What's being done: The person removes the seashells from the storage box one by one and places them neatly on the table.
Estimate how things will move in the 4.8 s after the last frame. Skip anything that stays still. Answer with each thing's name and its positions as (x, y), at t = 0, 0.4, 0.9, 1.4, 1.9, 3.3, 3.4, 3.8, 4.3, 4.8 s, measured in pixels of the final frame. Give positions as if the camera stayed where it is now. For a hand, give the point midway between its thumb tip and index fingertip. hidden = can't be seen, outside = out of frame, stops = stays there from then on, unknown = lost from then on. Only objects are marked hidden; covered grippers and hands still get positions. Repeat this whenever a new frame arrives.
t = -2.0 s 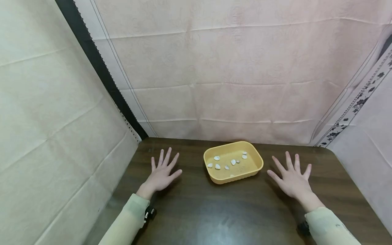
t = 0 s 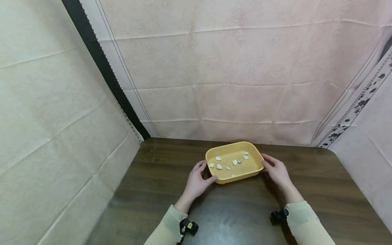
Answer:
left hand: (209, 168) (210, 169) (210, 169) (208, 167) (204, 164) (203, 161) stops
right hand: (260, 157) (261, 157) (260, 158) (259, 160) (256, 162) (257, 157) (254, 154) (238, 153) (231, 155) (230, 158)

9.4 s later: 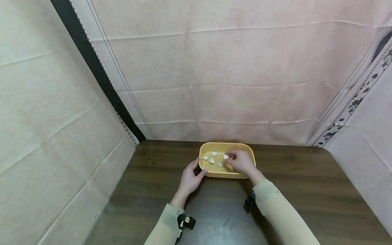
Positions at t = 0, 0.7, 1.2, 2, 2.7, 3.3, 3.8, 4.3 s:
white seashell: (226, 157) (225, 156) (224, 159) (223, 165) (222, 171) (219, 176) (218, 180) (216, 184)
right hand: (223, 158) (222, 157) (222, 160) (220, 166) (219, 172) (217, 177) (215, 181) (214, 186)

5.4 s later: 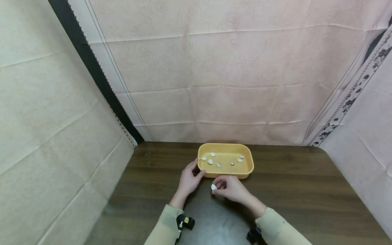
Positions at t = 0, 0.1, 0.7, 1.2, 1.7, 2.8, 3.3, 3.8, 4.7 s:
right hand: (212, 189) (211, 189) (209, 191) (208, 193) (207, 194) (208, 195) (213, 188) (216, 164) (209, 160)

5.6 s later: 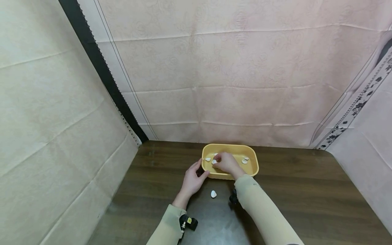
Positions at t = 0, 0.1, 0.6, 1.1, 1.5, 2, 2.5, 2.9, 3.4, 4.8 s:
white seashell: (214, 162) (214, 162) (215, 160) (215, 160) (218, 160) (221, 168) (223, 180) (223, 187) (224, 189) (222, 194)
right hand: (212, 162) (212, 163) (212, 161) (212, 161) (215, 161) (219, 169) (220, 181) (221, 189) (221, 191) (219, 197)

